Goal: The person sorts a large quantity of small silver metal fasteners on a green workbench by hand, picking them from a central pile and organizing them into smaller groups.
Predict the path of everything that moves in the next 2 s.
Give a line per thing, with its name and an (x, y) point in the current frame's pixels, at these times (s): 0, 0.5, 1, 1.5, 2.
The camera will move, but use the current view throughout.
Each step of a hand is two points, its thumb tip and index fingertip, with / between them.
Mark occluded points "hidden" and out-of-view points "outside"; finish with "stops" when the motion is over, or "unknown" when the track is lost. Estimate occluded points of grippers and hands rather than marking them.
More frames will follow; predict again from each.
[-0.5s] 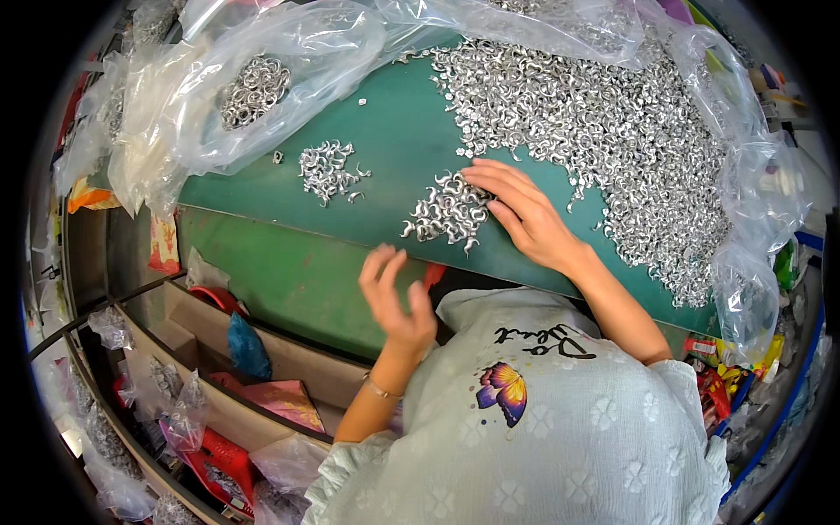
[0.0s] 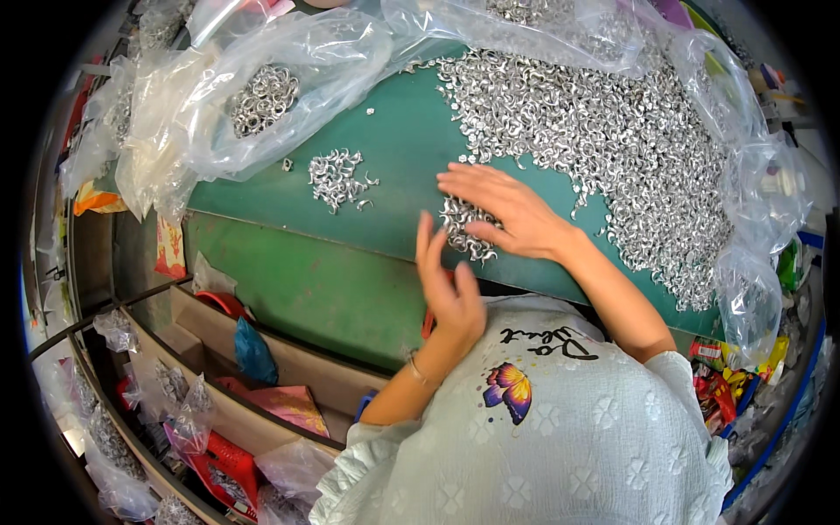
handful of small silver metal fasteners: (467, 226) (466, 243) (473, 281) (478, 313) (586, 271)
left hand: (463, 261)/(443, 229) (455, 239)/(516, 271) (473, 285)/(496, 290) (476, 280)/(488, 293) (592, 226)/(602, 238)
right hand: (470, 229)/(447, 187) (468, 273)/(443, 242) (481, 341)/(468, 335) (590, 285)/(586, 276) (713, 214)/(722, 195)

